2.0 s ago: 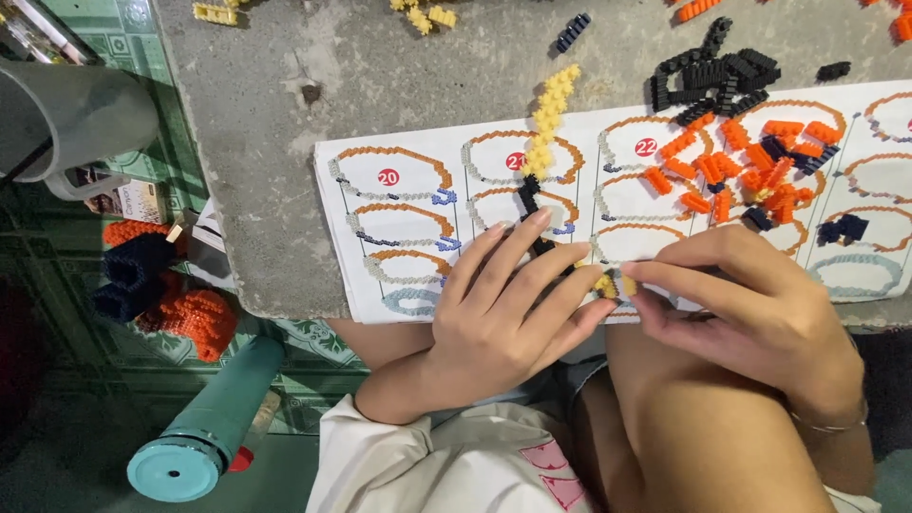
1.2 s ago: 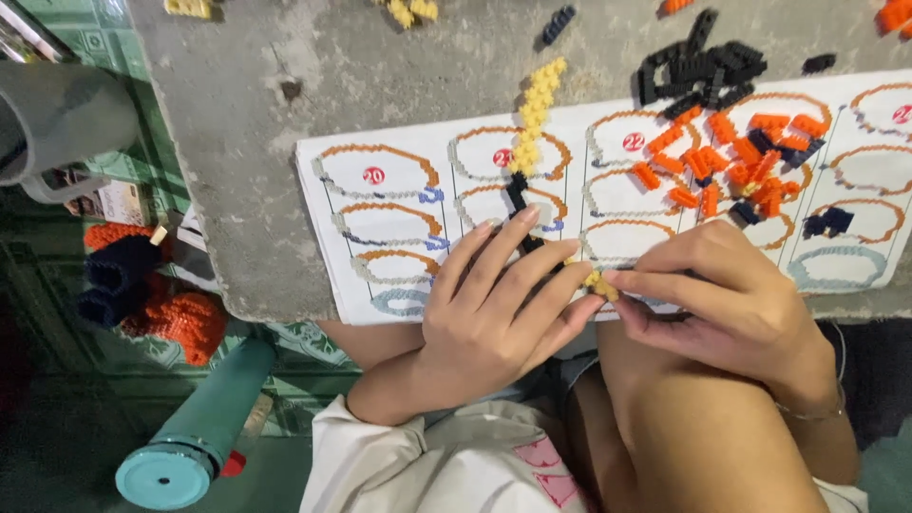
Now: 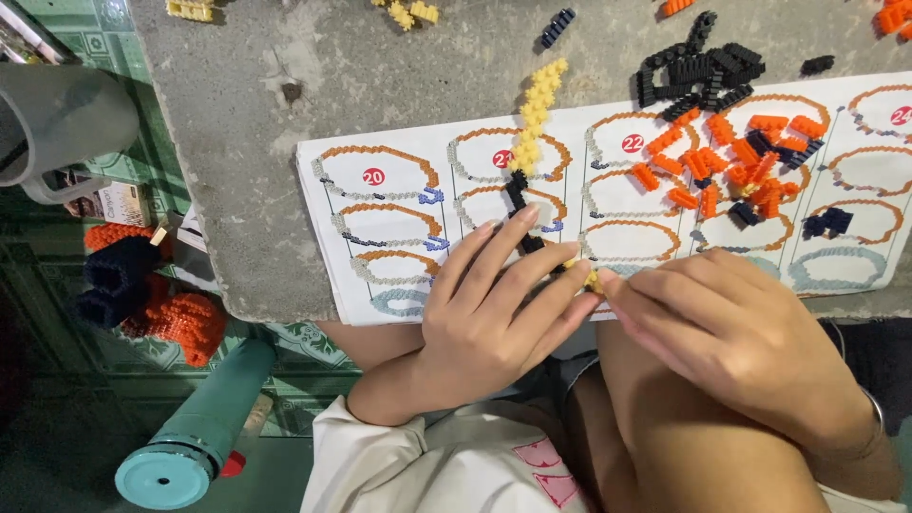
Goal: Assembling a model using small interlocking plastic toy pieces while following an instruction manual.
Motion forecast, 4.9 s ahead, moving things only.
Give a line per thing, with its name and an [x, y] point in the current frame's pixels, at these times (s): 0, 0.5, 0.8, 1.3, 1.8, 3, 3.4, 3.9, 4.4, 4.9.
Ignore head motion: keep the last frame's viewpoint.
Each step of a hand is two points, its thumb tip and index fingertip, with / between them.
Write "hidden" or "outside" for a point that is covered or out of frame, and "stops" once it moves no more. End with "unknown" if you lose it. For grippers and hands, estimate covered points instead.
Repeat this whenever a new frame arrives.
small yellow toy piece: [750, 188] [750, 188] [751, 188] [773, 247] [659, 267] [619, 290] [617, 289] [613, 291] stops
right hand: [638, 334]/[616, 288] [749, 274]/[758, 227] [744, 207]/[793, 171] [757, 261]/[791, 212] [669, 302]/[674, 256] [640, 314]/[631, 279] [642, 315]/[629, 278] [633, 317]/[626, 282] [639, 322]/[627, 290] [664, 332]/[629, 296]

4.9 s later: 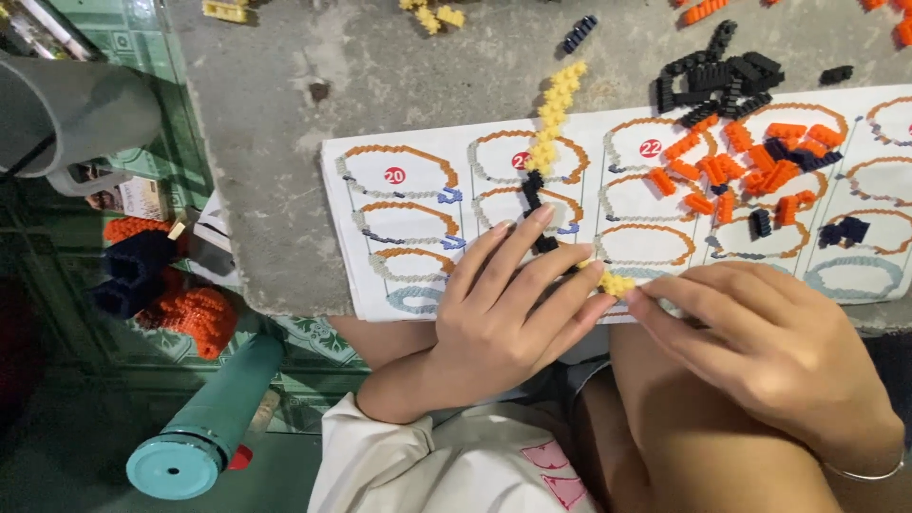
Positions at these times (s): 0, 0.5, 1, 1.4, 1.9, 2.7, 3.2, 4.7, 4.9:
yellow and black strip of interlocked pieces: [544, 244] [557, 247] [602, 272] [593, 307] [614, 295] [627, 306] [627, 306] [622, 310] [619, 310]
small yellow toy piece: [626, 286] [642, 272] hidden hidden hidden hidden hidden hidden hidden
small orange toy piece: [661, 181] [661, 181] [661, 181] [661, 181] [661, 181] [661, 181] [661, 181] [593, 211] [572, 216]
left hand: [601, 286]/[594, 258] [589, 282]/[614, 255] [604, 323]/[563, 320] [577, 328]/[547, 328] [563, 321]/[544, 332] [563, 319]/[541, 333] [577, 414]/[556, 379] [609, 327]/[631, 316] [603, 328]/[633, 318]
right hand: [677, 334]/[643, 298] [653, 290]/[668, 262] [713, 313]/[766, 277] [705, 298]/[717, 270] [730, 288]/[749, 250] [832, 313]/[834, 268] [726, 214]/[719, 187] [613, 218]/[595, 204] [595, 227]/[570, 208]

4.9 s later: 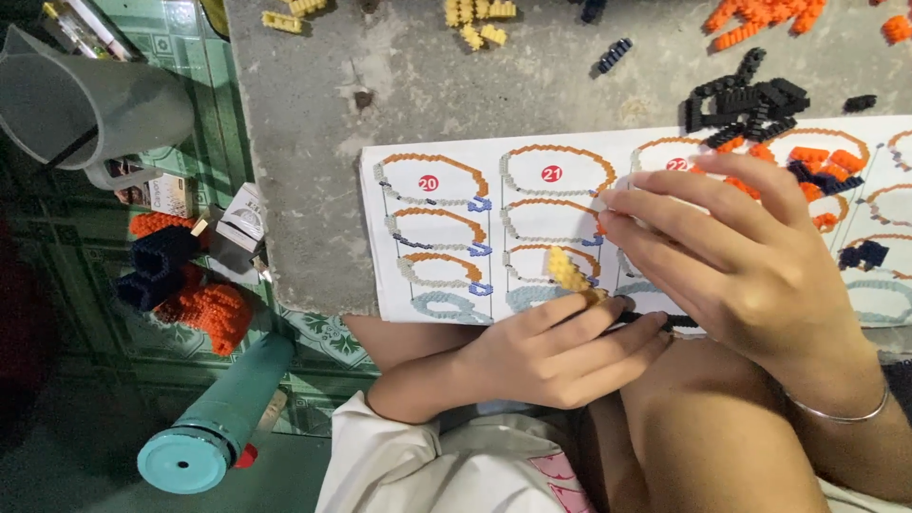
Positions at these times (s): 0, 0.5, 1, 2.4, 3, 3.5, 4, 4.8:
yellow and black strip of interlocked pieces: [644, 318] [622, 306] [615, 306] [601, 325] [598, 315] [598, 313] [605, 320] [619, 307]
small orange toy piece: [601, 225] [606, 218] [624, 217] [601, 191] hidden hidden [679, 190] [658, 173]
left hand: [630, 334]/[660, 326] [623, 325]/[653, 309] [623, 348]/[634, 320] [589, 275]/[577, 218] [580, 277]/[573, 216] [580, 283]/[583, 212] [584, 289]/[583, 213] [708, 318]/[734, 302]
right hand: [628, 236]/[605, 216] [654, 244]/[618, 206] [650, 236]/[638, 216] [644, 219]/[615, 194] [631, 219]/[606, 196] [638, 208]/[606, 179] [700, 195]/[699, 179] [771, 258]/[797, 233]

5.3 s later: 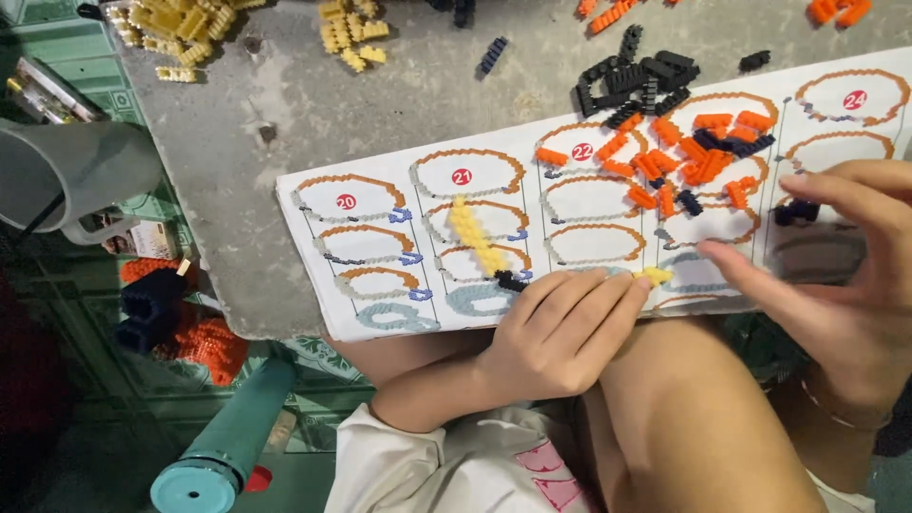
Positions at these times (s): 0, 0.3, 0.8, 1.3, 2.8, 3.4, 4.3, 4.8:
yellow and black strip of interlocked pieces: [542, 291] [544, 285] [527, 267] [513, 274] [510, 277] [510, 282] [504, 282] [500, 285]
small navy toy piece: [690, 202] [700, 198] [687, 260] [667, 257] [646, 255] stops
left hand: [628, 294]/[642, 278] [625, 292]/[640, 272] [603, 286]/[614, 257] [590, 277]/[606, 256] [593, 277]/[613, 252] [589, 280]/[611, 253] [584, 276]/[606, 252] [577, 277]/[597, 251]
right hand: [711, 245]/[802, 174] [702, 224]/[730, 188] [701, 269]/[707, 256] [681, 281]/[683, 266] [705, 291]/[704, 258] [801, 242]/[808, 202] [809, 229]/[826, 182] [768, 170]/[794, 133]

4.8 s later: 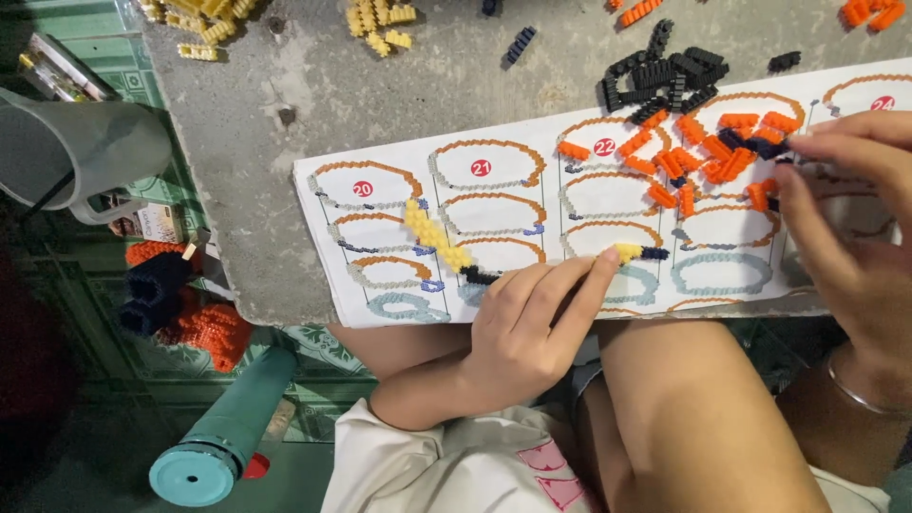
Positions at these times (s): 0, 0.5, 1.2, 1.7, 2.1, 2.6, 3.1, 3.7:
small navy toy piece: [785, 154] [801, 160] [708, 261] [695, 262] [664, 269] [660, 261] stops
left hand: [586, 276]/[609, 250] [588, 280]/[610, 248] [600, 283]/[623, 252] [607, 285]/[635, 248] stops
right hand: [783, 172]/[812, 135] [784, 168]/[807, 149] [717, 287]/[735, 253] [715, 278]/[719, 254] [685, 301]/[680, 281] [679, 296]/[676, 277] stops

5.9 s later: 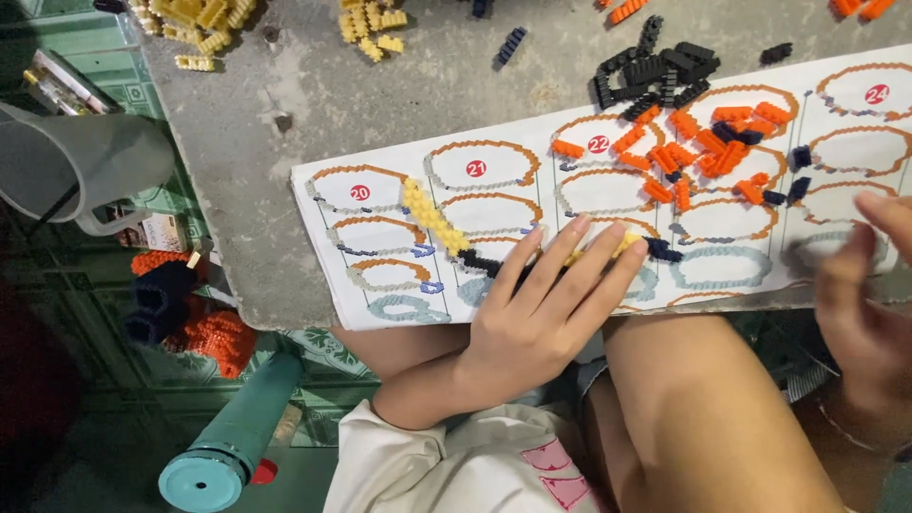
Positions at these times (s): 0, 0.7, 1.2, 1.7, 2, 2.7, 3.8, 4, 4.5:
yellow and black strip of interlocked pieces: [496, 266] [498, 268] [498, 268] [516, 296] [547, 320] [576, 335] [575, 337] [574, 337] [546, 328]
small navy toy piece: [657, 245] [660, 248] [657, 247] [652, 228] [646, 214] [642, 216] [638, 217] [641, 218] [653, 237]
small navy toy piece: [670, 255] [675, 256] [669, 257] [671, 229] [666, 210] [659, 206] [651, 210] [656, 212] [671, 237]
small navy toy piece: [673, 175] [673, 175] [665, 176] [712, 247] [711, 245] [665, 216] [659, 204] [666, 205] [681, 233]
left hand: [602, 279]/[634, 241] [601, 282]/[637, 244] [609, 286]/[637, 243] [604, 277]/[631, 230] [604, 286]/[625, 222] [621, 285]/[625, 230] [620, 289]/[625, 231] [625, 289]/[625, 231] [608, 300]/[630, 244]
right hand: [844, 222]/[852, 192] [729, 187]/[708, 174] [677, 174]/[692, 161] [719, 267]/[731, 235] [717, 265]/[731, 235] [667, 225]/[686, 212] [674, 239]/[674, 209] [684, 248]/[680, 221] [718, 257]/[711, 239]

